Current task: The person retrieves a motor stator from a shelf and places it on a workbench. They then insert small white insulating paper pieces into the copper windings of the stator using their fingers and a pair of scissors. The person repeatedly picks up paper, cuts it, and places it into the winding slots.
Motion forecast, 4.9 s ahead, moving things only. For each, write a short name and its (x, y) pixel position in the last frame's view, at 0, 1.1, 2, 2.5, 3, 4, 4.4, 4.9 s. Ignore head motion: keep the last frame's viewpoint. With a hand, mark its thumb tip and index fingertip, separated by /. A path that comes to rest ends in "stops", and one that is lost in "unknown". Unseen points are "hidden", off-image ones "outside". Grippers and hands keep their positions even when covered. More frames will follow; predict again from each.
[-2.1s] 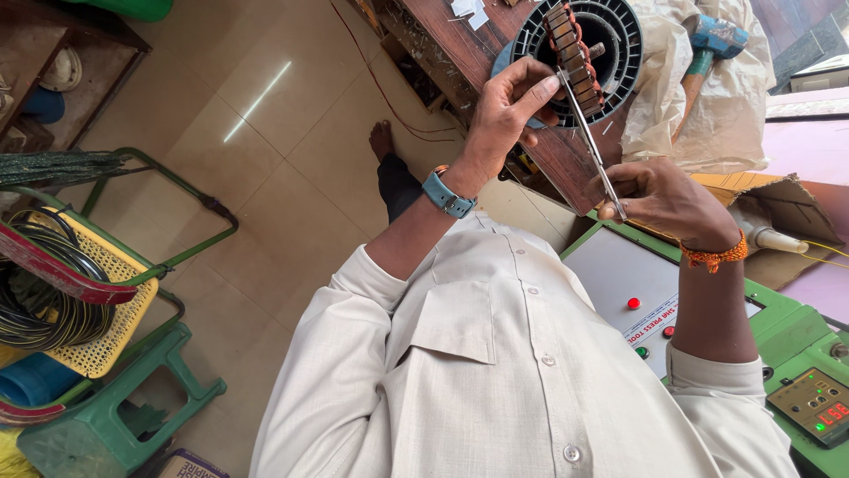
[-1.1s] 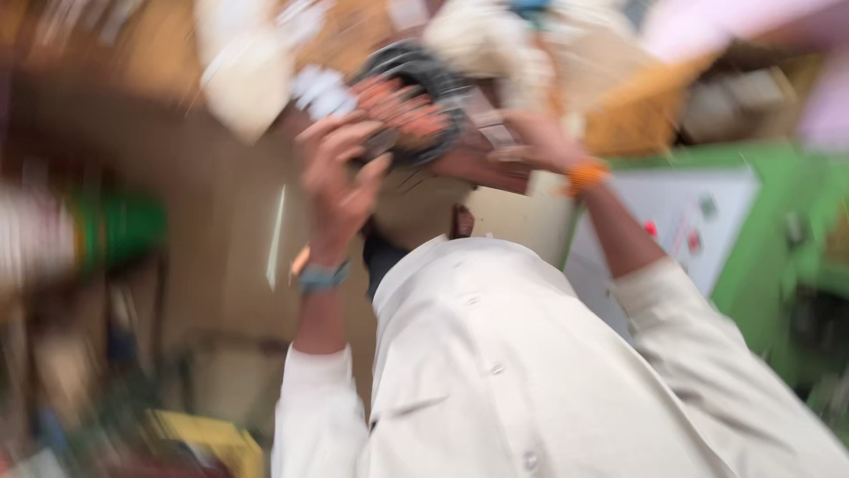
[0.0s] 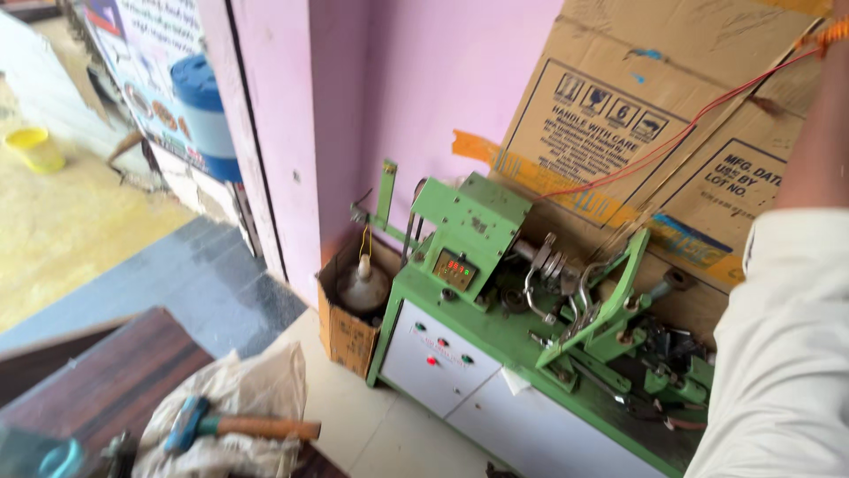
brown wooden panel: (60, 358) (60, 358) (62, 344) (192, 298) (222, 284) (192, 359) (192, 359) hidden

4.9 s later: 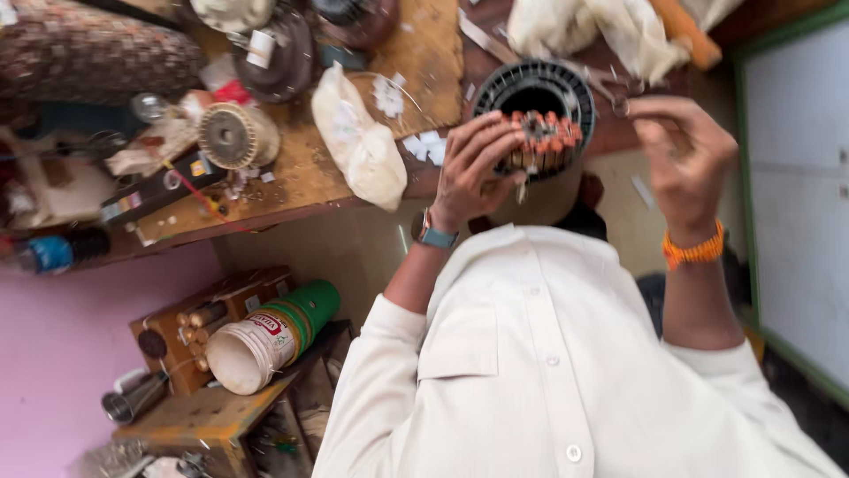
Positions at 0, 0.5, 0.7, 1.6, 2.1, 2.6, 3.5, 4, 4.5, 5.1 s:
copper-wound stator with shaft: (539, 138) (540, 145) (541, 142) (541, 142) (542, 140) (538, 125) (537, 123) (538, 124) (529, 129) (526, 126)
left hand: (524, 172)/(517, 135) (539, 161)/(530, 133) (539, 160)/(530, 133) (541, 163)/(531, 133) (538, 168)/(531, 130) (525, 147)/(517, 115) (531, 144)/(502, 88) (534, 142)/(515, 99) (523, 133)/(563, 106) unknown
right hand: (654, 121)/(643, 111) (575, 152)/(569, 128) (574, 151)/(569, 126) (652, 138)/(640, 129) (629, 111)/(620, 109) (608, 100)/(602, 96) (635, 96)/(622, 97) (663, 86)/(648, 85) (638, 78)/(625, 75) outside

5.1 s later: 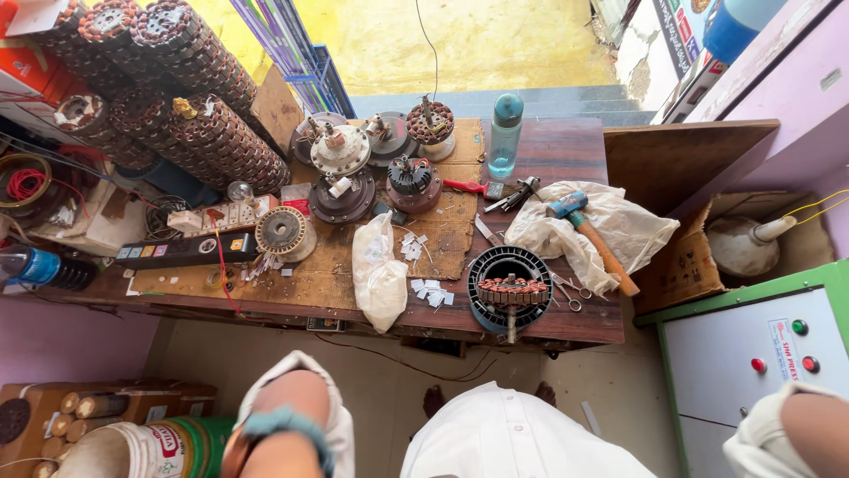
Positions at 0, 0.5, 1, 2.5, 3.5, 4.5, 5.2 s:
small white plastic bag: (378, 272) (378, 272) (378, 272) (383, 272) (377, 260) (361, 257) (345, 259)
handful of white paper pieces: hidden hidden hidden hidden hidden (415, 271) (391, 299)

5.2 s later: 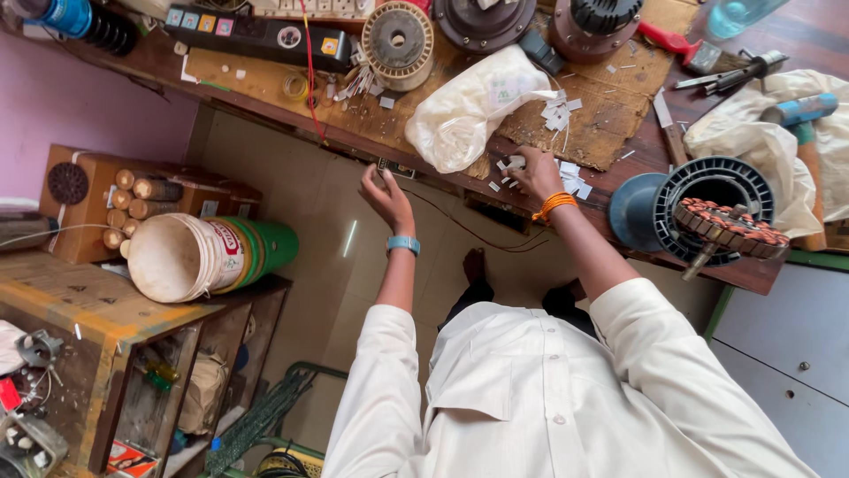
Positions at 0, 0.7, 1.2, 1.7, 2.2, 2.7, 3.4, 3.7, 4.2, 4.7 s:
steel scissors: (757, 227) (757, 227) (757, 227) (757, 227) (757, 227) (757, 227) (719, 198) (717, 207) (728, 264) (785, 288)
small white insulating paper piece: hidden hidden (514, 190) (580, 233) (671, 268) (690, 284) (711, 294) (723, 283) (745, 242) (811, 227)
left hand: (382, 163)/(367, 156) (499, 188)/(500, 191) (511, 200)/(507, 181) (580, 240)/(577, 236) (653, 269)/(662, 267) (672, 274)/(682, 275) (702, 293)/(710, 290) (710, 280)/(725, 280) (735, 238)/(742, 230) (804, 222)/(804, 215)
right hand: (494, 167)/(508, 149) (527, 146)/(526, 130) (526, 188)/(520, 184) (588, 240)/(584, 233) (682, 272)/(689, 272) (762, 282)/(756, 282) (719, 221)/(739, 204) (724, 236)/(745, 212) (698, 290)/(718, 267) (724, 332)/(713, 285)

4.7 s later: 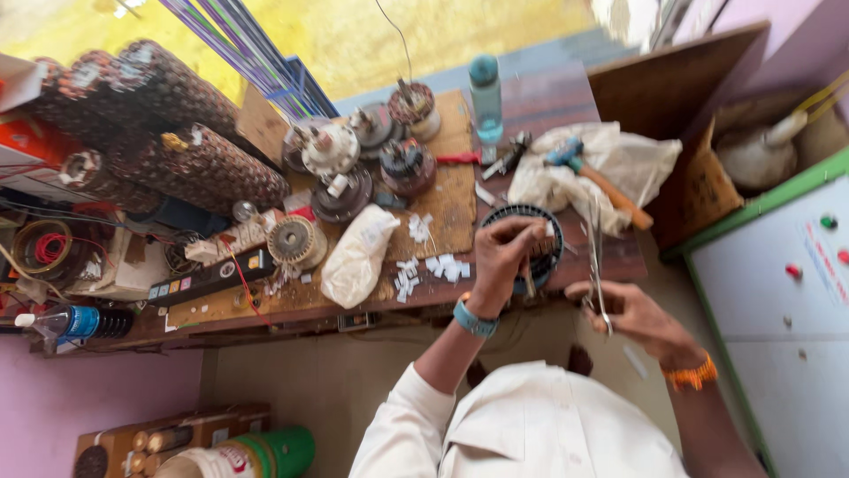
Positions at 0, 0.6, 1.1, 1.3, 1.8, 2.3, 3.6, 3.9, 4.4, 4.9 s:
steel scissors: (596, 272) (570, 285) (570, 281) (582, 278) (593, 250) stops
small white insulating paper piece: (548, 228) (555, 232) (550, 229) (549, 227) (523, 273) (532, 284) (540, 306) (541, 301) (542, 297) (586, 352)
left hand: (538, 228)/(543, 224) (546, 233)/(549, 230) (542, 228)/(545, 225) (539, 227)/(545, 227) (518, 275)/(520, 272) (533, 292)/(533, 276) (540, 315)/(539, 298) (539, 309)/(538, 295) (536, 302)/(536, 293) (522, 287)/(534, 288)
right hand: (584, 326)/(568, 295) (567, 348)/(550, 310) (567, 339)/(558, 323) (580, 323)/(573, 311) (608, 279)/(608, 268) (558, 289)/(546, 280) (552, 304)/(570, 300) (552, 298)/(567, 295) (542, 306)/(545, 294) (570, 336)/(583, 341)

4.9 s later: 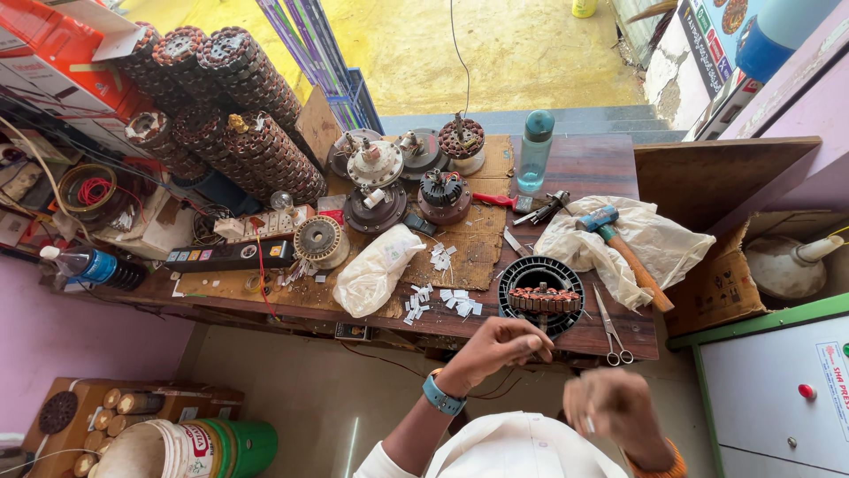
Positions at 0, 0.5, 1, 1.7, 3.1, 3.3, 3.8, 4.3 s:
copper-wound stator with shaft: (543, 300) (543, 300) (549, 301) (546, 293) (550, 285) stops
small white insulating paper piece: (589, 424) (621, 382) (651, 342) (647, 335) (605, 315) (579, 291) (563, 290) (561, 288)
left hand: (536, 341)/(547, 346) (531, 325)/(537, 326) (547, 326)/(555, 275) (548, 312)/(551, 258) (549, 300)/(551, 263) (550, 301)/(554, 271) (553, 292)/(555, 266) (552, 295)/(553, 281)
right hand: (576, 403)/(587, 412) outside (658, 345)/(657, 342) (652, 338)/(654, 331) (612, 316)/(613, 311) (584, 292)/(587, 287) (573, 295)/(573, 287) (567, 291)/(568, 282)

